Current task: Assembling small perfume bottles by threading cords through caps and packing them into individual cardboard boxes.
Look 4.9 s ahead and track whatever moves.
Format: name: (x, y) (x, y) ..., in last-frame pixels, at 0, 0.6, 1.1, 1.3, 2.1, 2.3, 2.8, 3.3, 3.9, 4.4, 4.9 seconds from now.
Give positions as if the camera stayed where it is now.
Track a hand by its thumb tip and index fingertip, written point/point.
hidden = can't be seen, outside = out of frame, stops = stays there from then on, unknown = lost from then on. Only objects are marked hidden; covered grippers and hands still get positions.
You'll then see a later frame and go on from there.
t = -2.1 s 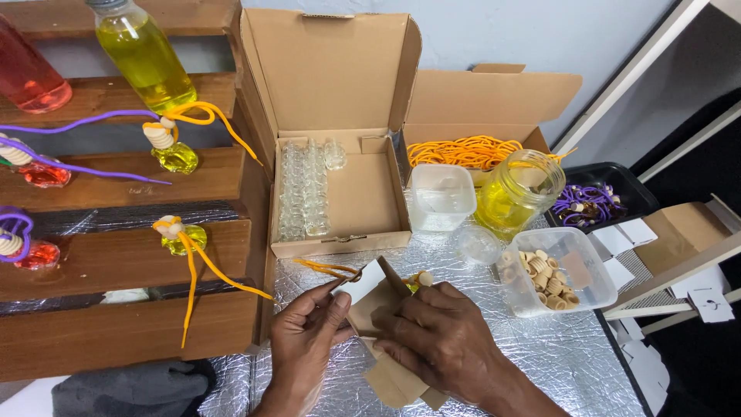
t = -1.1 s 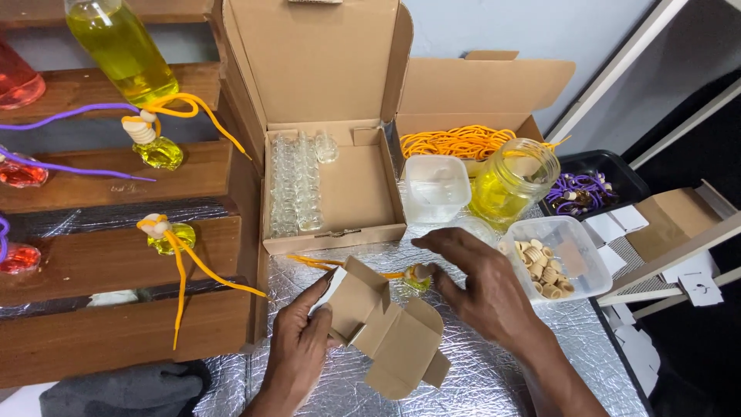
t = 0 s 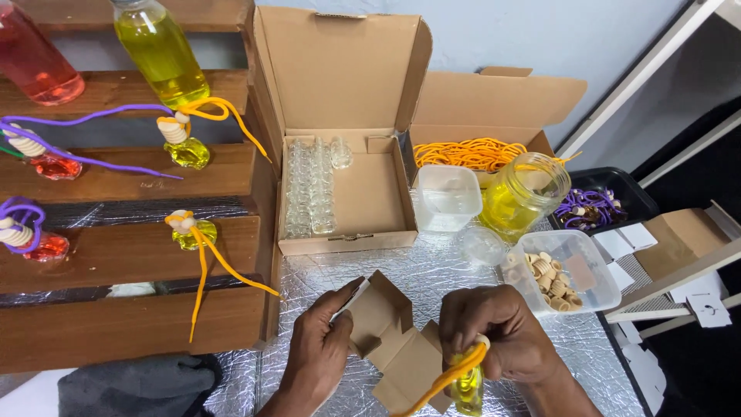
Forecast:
small folding cardboard box: (388, 330) (395, 352) (405, 354) (407, 357) (395, 315) (391, 307) (401, 308) (386, 296) stops
small yellow perfume bottle with orange cord: (468, 381) (374, 321) (382, 318) (379, 323) (359, 306) (360, 303) (386, 318) (365, 305) (363, 313) (362, 319) (364, 320)
left hand: (345, 316)/(366, 279) (366, 313)/(382, 284) (374, 328)/(401, 295) (374, 335)/(408, 300) (361, 320)/(365, 279) (361, 316)/(372, 276) (385, 333)/(389, 284) (356, 309)/(352, 266) (360, 318)/(351, 270) (344, 301)/(353, 271) (336, 290)/(350, 262)
right hand: (491, 372)/(459, 349) (388, 327)/(380, 305) (394, 317)/(394, 294) (391, 322)/(396, 300) (405, 319)/(408, 309) (374, 388)/(377, 345) (384, 327)/(394, 287) (373, 377)/(380, 333) (362, 358)/(364, 302) (365, 354)/(359, 300) (371, 355)/(362, 302)

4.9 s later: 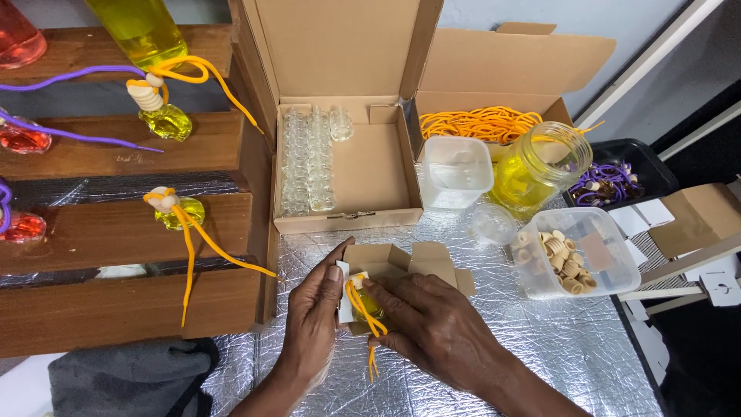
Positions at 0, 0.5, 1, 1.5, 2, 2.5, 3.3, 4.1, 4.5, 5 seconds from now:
small folding cardboard box: (386, 278) (386, 279) (384, 276) (394, 333) (397, 336) (387, 322) (415, 348) (427, 361) (420, 360) (384, 313)
small yellow perfume bottle with orange cord: (366, 301) (368, 305) (368, 304) (379, 312) (391, 314) (400, 323) (406, 345) (402, 357) (398, 346) (380, 320)
left hand: (336, 269)/(351, 240) (354, 280)/(355, 264) (349, 278)/(355, 254) (362, 286)/(371, 254) (370, 291)/(377, 254) (373, 292)/(378, 256) (379, 299)/(391, 277) (384, 311)/(393, 286) (379, 295)/(395, 283) (348, 275)/(364, 280)
right hand: (373, 339)/(364, 283) (372, 340)/(361, 290) (374, 337)/(363, 291) (375, 350)/(364, 286) (367, 357)/(373, 255) (367, 358)/(375, 259) (401, 283)/(397, 281) (407, 303)/(403, 305) (395, 307)/(381, 279) (389, 329)/(386, 315)

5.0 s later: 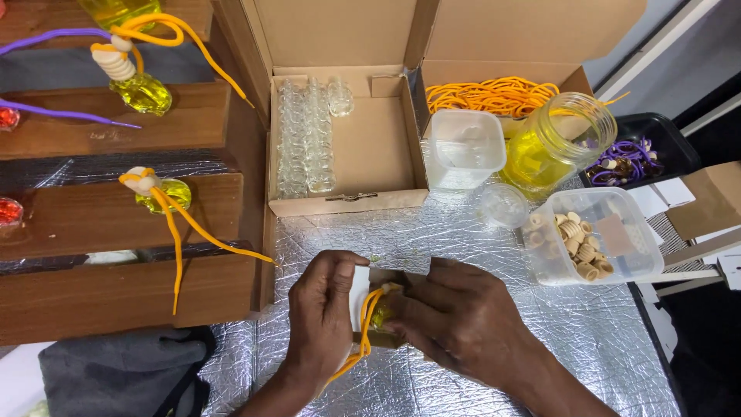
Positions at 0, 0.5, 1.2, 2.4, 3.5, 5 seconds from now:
small folding cardboard box: (384, 303) (384, 289) (390, 286) (380, 297) (389, 292) (381, 286)
small yellow perfume bottle with orange cord: (380, 312) (374, 307) (369, 305) (364, 295) (364, 296) (357, 293)
left hand: (346, 263)/(364, 267) (354, 270)/(368, 262) (360, 266)/(369, 262) (344, 263)/(358, 261) (354, 260)/(355, 256) (342, 256)/(347, 249)
right hand: (389, 323)/(386, 306) (372, 333)/(376, 295) (384, 318)/(369, 288) (380, 292)/(387, 283) (397, 353)/(391, 264) (395, 349)/(387, 241)

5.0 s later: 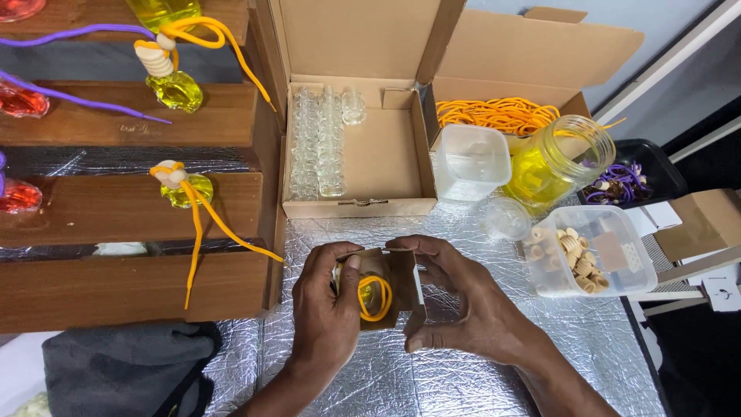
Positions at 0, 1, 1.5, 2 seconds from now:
small folding cardboard box: (391, 290) (389, 299) (386, 301) (384, 305)
left hand: (353, 259)/(357, 253) (353, 260)/(366, 263) (351, 262)/(364, 253) (351, 265)/(359, 271)
right hand: (408, 349)/(400, 245) (400, 360)/(386, 257) (376, 363)/(381, 259) (392, 343)/(390, 261)

